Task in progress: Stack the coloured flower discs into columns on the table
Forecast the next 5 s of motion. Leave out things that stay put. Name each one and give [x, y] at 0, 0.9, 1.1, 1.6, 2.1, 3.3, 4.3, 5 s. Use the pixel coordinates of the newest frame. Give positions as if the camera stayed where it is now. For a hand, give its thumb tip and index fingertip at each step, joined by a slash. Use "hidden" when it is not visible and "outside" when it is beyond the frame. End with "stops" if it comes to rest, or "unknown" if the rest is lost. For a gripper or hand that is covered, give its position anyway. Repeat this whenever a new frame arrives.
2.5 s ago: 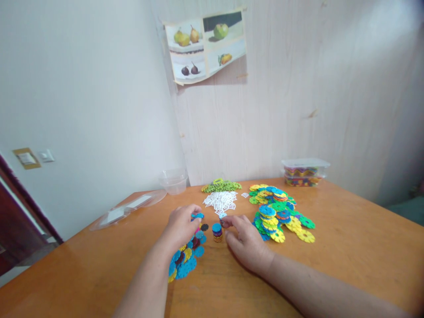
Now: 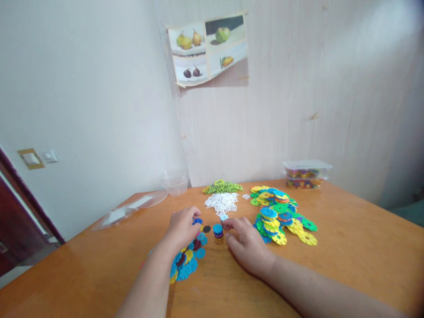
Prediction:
dark blue flower disc: [197, 221] [218, 228] [218, 228] [218, 228] [218, 228] [218, 228] hidden hidden
left hand: [197, 225]/[200, 218] [208, 224]/[211, 223] [209, 224]/[212, 223] [211, 225]/[211, 225] [212, 227]/[211, 224] unknown

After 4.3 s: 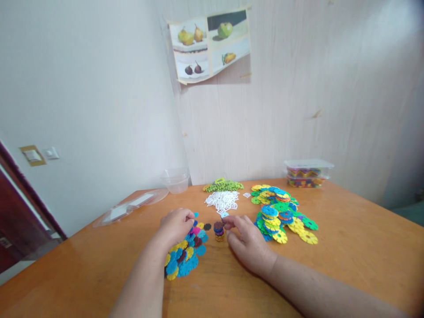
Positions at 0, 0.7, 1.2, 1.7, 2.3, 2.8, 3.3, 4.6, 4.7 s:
dark blue flower disc: hidden [191, 226] [212, 218] [218, 225] [218, 225] [218, 225] [218, 225] hidden hidden
pale blue flower disc: hidden hidden hidden hidden [190, 230] [189, 228] hidden [217, 226] [217, 226]
left hand: [195, 223]/[195, 222] [189, 232]/[189, 229] [210, 223]/[210, 218] [204, 220]/[204, 217] [189, 226]/[186, 228] [182, 228]/[186, 229] unknown

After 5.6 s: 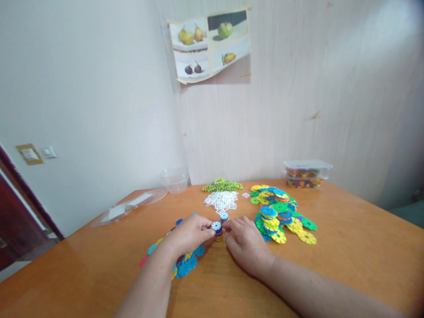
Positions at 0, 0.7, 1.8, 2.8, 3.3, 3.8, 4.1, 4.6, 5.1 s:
yellow flower disc: [199, 226] [199, 226] [199, 226] [199, 226] [199, 226] [209, 222] [216, 220] [216, 224] [216, 224]
left hand: [213, 235]/[208, 240] [189, 223]/[191, 222] [189, 231]/[191, 232] [189, 224]/[188, 230] [190, 230]/[191, 234] unknown

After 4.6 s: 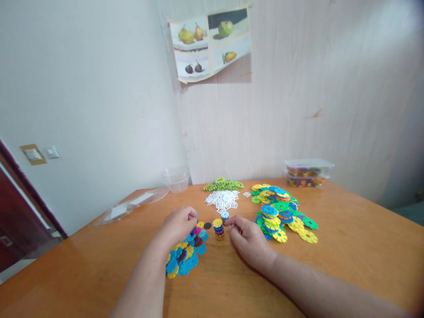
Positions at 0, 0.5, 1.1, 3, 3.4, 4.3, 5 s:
dark blue flower disc: [195, 222] [195, 222] [195, 222] [195, 221] [211, 217] [215, 220] [218, 222]
left hand: [195, 222]/[198, 218] [192, 233]/[193, 233] [193, 234]/[193, 235] [198, 228]/[192, 228] [213, 221]/[210, 218] unknown

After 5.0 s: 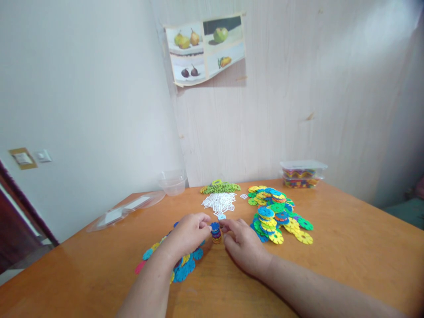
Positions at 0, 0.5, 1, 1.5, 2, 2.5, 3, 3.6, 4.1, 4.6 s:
dark blue flower disc: [215, 225] [215, 225] [215, 225] [215, 225] [214, 225] [212, 223] [209, 219] [207, 214] stops
column of multicoloured flower discs: [216, 233] [216, 233] [216, 233] [216, 233] [215, 233] [213, 230] [210, 225] [208, 220] stops
left hand: [210, 229]/[212, 225] [200, 234]/[205, 229] unknown
right hand: [230, 237]/[219, 227] [232, 232]/[226, 225] [231, 247]/[224, 252] [230, 248]/[223, 251] [227, 247]/[220, 249] [226, 246]/[218, 245] [220, 241]/[216, 244] [216, 236]/[213, 237] [223, 233]/[218, 235] [219, 238]/[214, 240]

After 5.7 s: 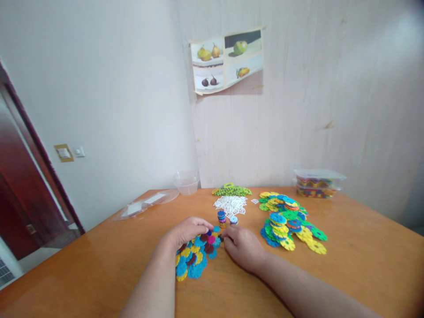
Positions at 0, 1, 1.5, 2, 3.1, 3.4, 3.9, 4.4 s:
black flower disc: [221, 237] [225, 241] [224, 233] [233, 212] [234, 219] [233, 218] stops
left hand: [208, 233]/[214, 230] [222, 233]/[224, 231] [223, 231]/[223, 225] [207, 208]/[208, 211] [206, 207]/[207, 211] [207, 208]/[207, 212] [205, 209]/[206, 213] [199, 216]/[197, 222]
right hand: [228, 238]/[224, 243] [230, 239]/[232, 239] [227, 237]/[224, 230] [237, 216]/[237, 214] [236, 225]/[238, 218] [236, 223]/[237, 217] [217, 240]/[214, 236] [212, 248]/[206, 242]

